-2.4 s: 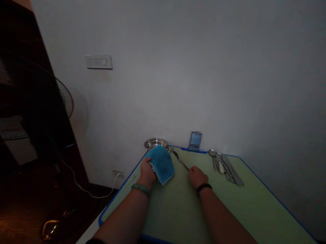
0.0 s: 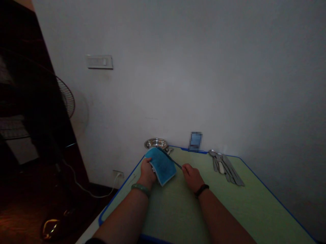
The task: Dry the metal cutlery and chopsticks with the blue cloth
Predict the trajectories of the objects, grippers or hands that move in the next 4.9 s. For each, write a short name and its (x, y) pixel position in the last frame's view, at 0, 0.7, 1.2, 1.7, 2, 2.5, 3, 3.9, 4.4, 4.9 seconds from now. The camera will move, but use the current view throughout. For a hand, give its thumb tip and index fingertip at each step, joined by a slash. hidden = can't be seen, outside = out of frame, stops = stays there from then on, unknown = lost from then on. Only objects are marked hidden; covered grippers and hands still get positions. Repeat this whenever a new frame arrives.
metal table knife: (175, 162) (170, 161) (167, 164) stops
left hand: (153, 158)/(157, 154) (153, 158)/(157, 155) (153, 158)/(157, 155) (153, 157)/(158, 156) (153, 156)/(158, 155) (158, 156)/(164, 155) (155, 156)/(160, 155) (154, 156)/(157, 153) stops
right hand: (183, 167)/(181, 170) (180, 171)/(178, 169) (178, 177)/(175, 173) (178, 180)/(175, 173) (178, 176)/(175, 173) (177, 176)/(174, 168) (177, 176)/(174, 168) (180, 171)/(177, 171) (180, 171)/(178, 168) (180, 174)/(180, 172)

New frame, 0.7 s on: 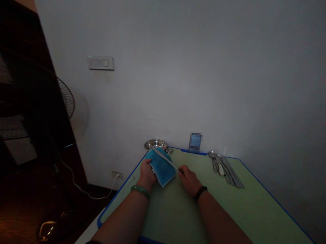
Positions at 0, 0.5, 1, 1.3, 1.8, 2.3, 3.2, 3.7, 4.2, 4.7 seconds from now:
left hand: (153, 159)/(157, 156) (153, 159)/(157, 157) (152, 158)/(158, 157) (153, 157)/(158, 156) (157, 157)/(163, 156) (154, 157)/(160, 156) (153, 157)/(157, 155) (154, 158)/(158, 155) (151, 157)/(156, 154) (148, 155)/(156, 152)
right hand: (180, 173)/(178, 170) (178, 179)/(175, 174) (178, 181)/(175, 175) (178, 178)/(174, 174) (177, 177)/(174, 169) (177, 177)/(173, 169) (179, 173)/(177, 172) (179, 173)/(178, 169) (180, 176)/(180, 173) (178, 177)/(178, 174)

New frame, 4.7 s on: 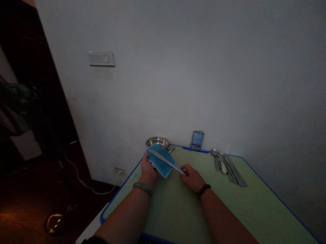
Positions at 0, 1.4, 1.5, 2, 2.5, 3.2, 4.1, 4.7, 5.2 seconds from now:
right hand: (180, 174)/(180, 172) (178, 174)/(177, 171) (178, 174)/(177, 170) (177, 175)/(175, 169) (180, 177)/(174, 168) (186, 174)/(181, 168) (185, 175)/(180, 167) (181, 175)/(180, 171) (179, 175)/(179, 172)

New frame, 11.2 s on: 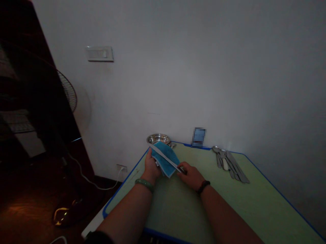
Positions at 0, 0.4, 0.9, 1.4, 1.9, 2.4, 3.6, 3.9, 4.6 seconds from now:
right hand: (179, 174)/(178, 169) (181, 174)/(178, 169) (180, 174)/(179, 170) (180, 174)/(180, 170) (179, 174)/(180, 171) (179, 174)/(179, 171) (179, 171)/(177, 169) (179, 170)/(178, 169) (180, 167)/(177, 163)

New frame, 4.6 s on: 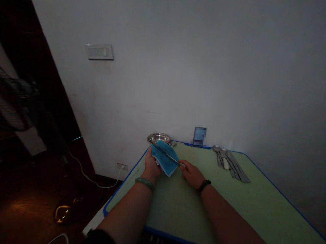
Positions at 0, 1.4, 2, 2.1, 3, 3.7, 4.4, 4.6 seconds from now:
right hand: (181, 167)/(178, 162) (180, 172)/(176, 162) (180, 171)/(177, 162) (180, 171)/(177, 162) (181, 172)/(177, 163) (179, 171)/(178, 161) (177, 168)/(176, 170) (178, 167)/(177, 164)

